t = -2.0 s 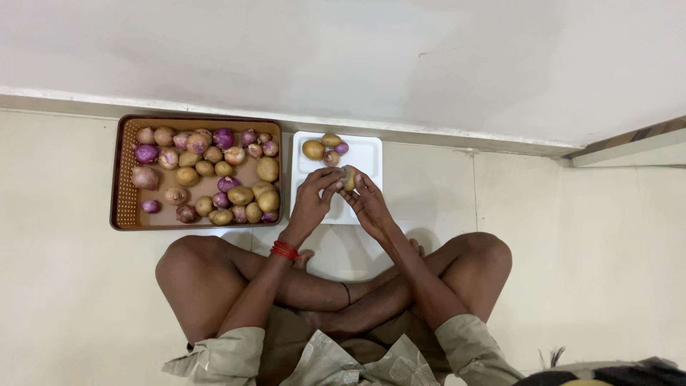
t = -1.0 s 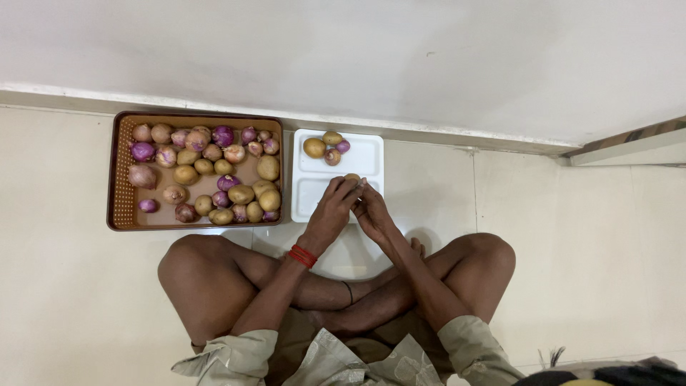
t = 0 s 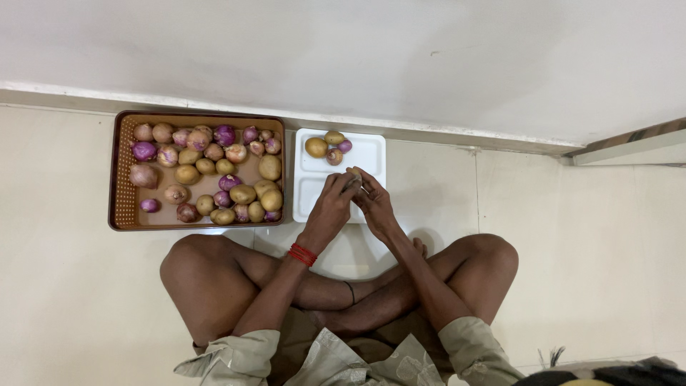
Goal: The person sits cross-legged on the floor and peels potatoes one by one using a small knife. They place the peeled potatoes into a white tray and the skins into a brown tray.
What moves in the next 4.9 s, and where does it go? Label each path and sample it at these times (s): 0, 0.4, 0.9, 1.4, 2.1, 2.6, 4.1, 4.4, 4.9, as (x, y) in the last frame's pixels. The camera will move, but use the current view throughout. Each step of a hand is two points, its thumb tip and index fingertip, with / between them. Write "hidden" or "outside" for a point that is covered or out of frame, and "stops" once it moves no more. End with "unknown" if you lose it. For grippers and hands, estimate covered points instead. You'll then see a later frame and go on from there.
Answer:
small grey scraping piece: (352, 183) (352, 185) (344, 182) (337, 180) (357, 181) (357, 181) (352, 178) (343, 179) (339, 181)
left hand: (344, 198)/(359, 181) (344, 202)/(356, 186) (344, 202)/(356, 186) (338, 175)/(343, 167) (347, 200)/(364, 184) (347, 198)/(365, 184) (347, 194)/(360, 179) (342, 190)/(353, 176) (343, 200)/(355, 185)
right hand: (354, 189)/(355, 168) (350, 196)/(351, 171) (354, 198)/(358, 165) (356, 188)/(353, 166) (367, 181)/(358, 169) (368, 180)/(357, 171) (358, 188)/(357, 169) (350, 196)/(357, 170) (356, 199)/(361, 165)

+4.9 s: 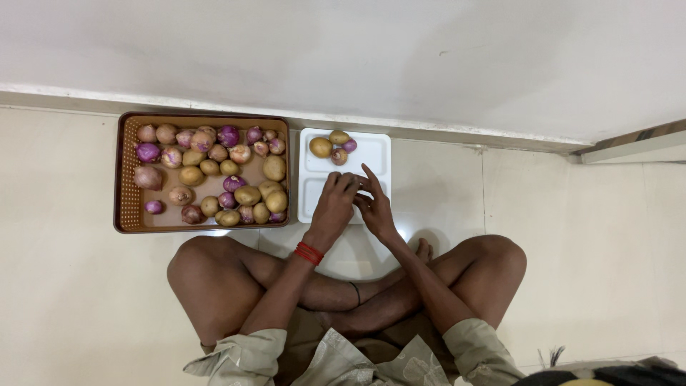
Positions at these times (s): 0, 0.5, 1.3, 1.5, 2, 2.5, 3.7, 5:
small grey scraping piece: (342, 180) (337, 182) (358, 183) (343, 183) (342, 185) hidden (346, 184) (357, 183)
left hand: (345, 199)/(358, 185) (341, 175)/(346, 170) (351, 198)/(366, 183) (342, 180)/(350, 172) (343, 181)/(349, 173) (341, 187)/(350, 173) (344, 184)/(352, 173) (348, 200)/(363, 185)
right hand: (358, 198)/(363, 164) (353, 196)/(363, 165) (367, 183)/(358, 171) (360, 193)/(355, 176) (354, 196)/(352, 176) (352, 198)/(351, 180) (366, 187)/(358, 174) (369, 185)/(359, 173)

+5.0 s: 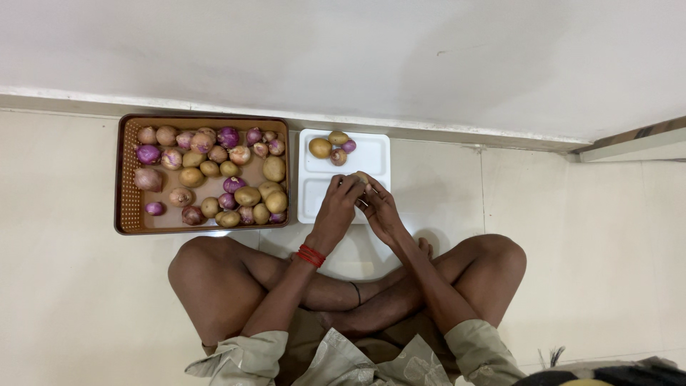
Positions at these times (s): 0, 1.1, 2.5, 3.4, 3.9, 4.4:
small grey scraping piece: (357, 183) (358, 185) (360, 191) (342, 185) (354, 183) hidden
left hand: (347, 200)/(363, 185) (355, 197)/(364, 186) (355, 207)/(371, 189) (344, 179)/(349, 174) (350, 189)/(359, 182) (350, 197)/(360, 185)

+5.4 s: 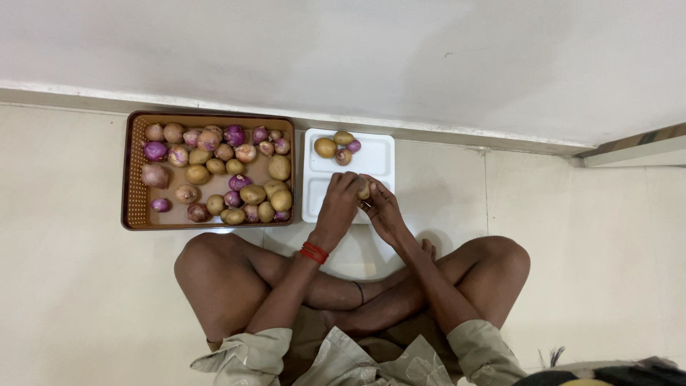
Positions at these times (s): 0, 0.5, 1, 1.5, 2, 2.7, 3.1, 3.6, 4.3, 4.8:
small grey scraping piece: hidden hidden hidden hidden (340, 183) hidden hidden (342, 183) (352, 177) (357, 182)
left hand: (350, 199)/(363, 184) (351, 199)/(364, 185) (356, 196)/(363, 182) (353, 200)/(364, 184) (341, 178)/(344, 172) (357, 207)/(367, 193) (359, 208)/(366, 197) (346, 176)/(349, 176) (352, 186)/(358, 175) (355, 188)/(362, 179)
right hand: (374, 184)/(362, 178) (375, 183)/(361, 177) (374, 185)/(359, 179) (377, 183)/(361, 176) (360, 191)/(358, 175) (364, 201)/(379, 162) (363, 202)/(379, 162) (357, 200)/(363, 171) (373, 188)/(364, 175) (376, 184)/(363, 185)

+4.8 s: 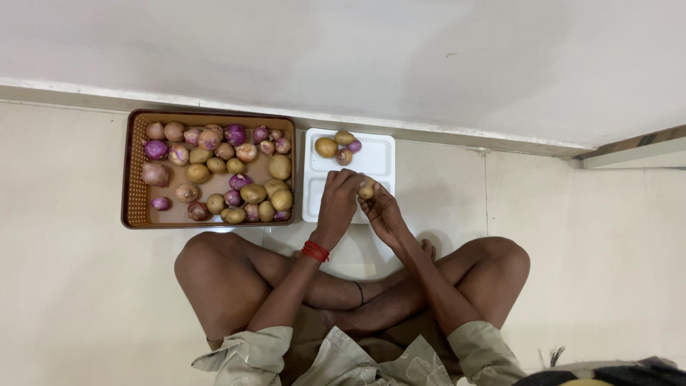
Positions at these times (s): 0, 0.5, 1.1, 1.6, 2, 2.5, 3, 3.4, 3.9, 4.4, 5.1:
small grey scraping piece: (359, 182) (355, 184) hidden hidden hidden hidden hidden (346, 184) (360, 188) (352, 188) (343, 189)
left hand: (357, 189)/(364, 180) (354, 184)/(360, 176) (354, 196)/(364, 182) (357, 201)/(370, 186) (358, 198)/(366, 183) (360, 208)/(374, 192) (364, 207)/(373, 192) (349, 177)/(352, 175) (355, 203)/(368, 186) (361, 205)/(368, 196) (345, 181)/(348, 180)
right hand: (378, 184)/(364, 185) (378, 185)/(365, 186) (379, 183)/(367, 183) (379, 182)/(363, 181) (376, 185)/(363, 190) (378, 185)/(363, 182) (381, 188)/(367, 188) (370, 190)/(365, 176) (361, 201)/(366, 171) (365, 201)/(378, 165) (366, 194)/(374, 170)

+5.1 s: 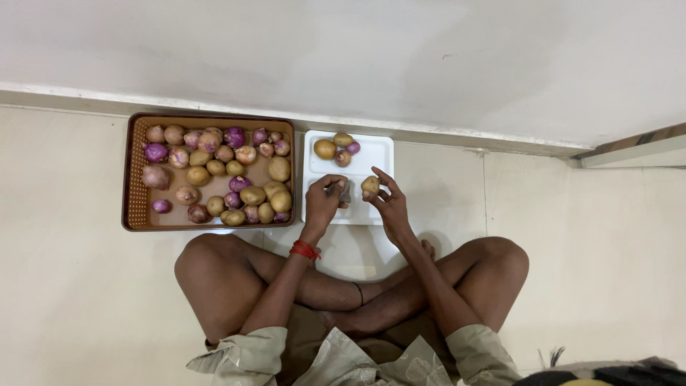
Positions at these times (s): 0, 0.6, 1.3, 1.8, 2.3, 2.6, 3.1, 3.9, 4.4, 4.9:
small grey scraping piece: (341, 191) (338, 176) (335, 178) (345, 178) (360, 183) (356, 180) (360, 178) (353, 179) stops
left hand: (343, 182)/(346, 182) (340, 175)/(338, 168) (341, 174)/(340, 173) (342, 175)/(343, 169) (364, 196)/(374, 181) (359, 185)/(364, 174) (362, 189)/(368, 175) (358, 195)/(368, 178) (355, 184)/(360, 172) (353, 187)/(358, 173)
right hand: (364, 196)/(372, 171) (388, 180)/(372, 175) (394, 178)/(381, 166) (385, 182)/(371, 175) (384, 182)/(369, 182) (380, 184)/(365, 180) (378, 188)/(365, 180) (370, 193)/(364, 179) stops

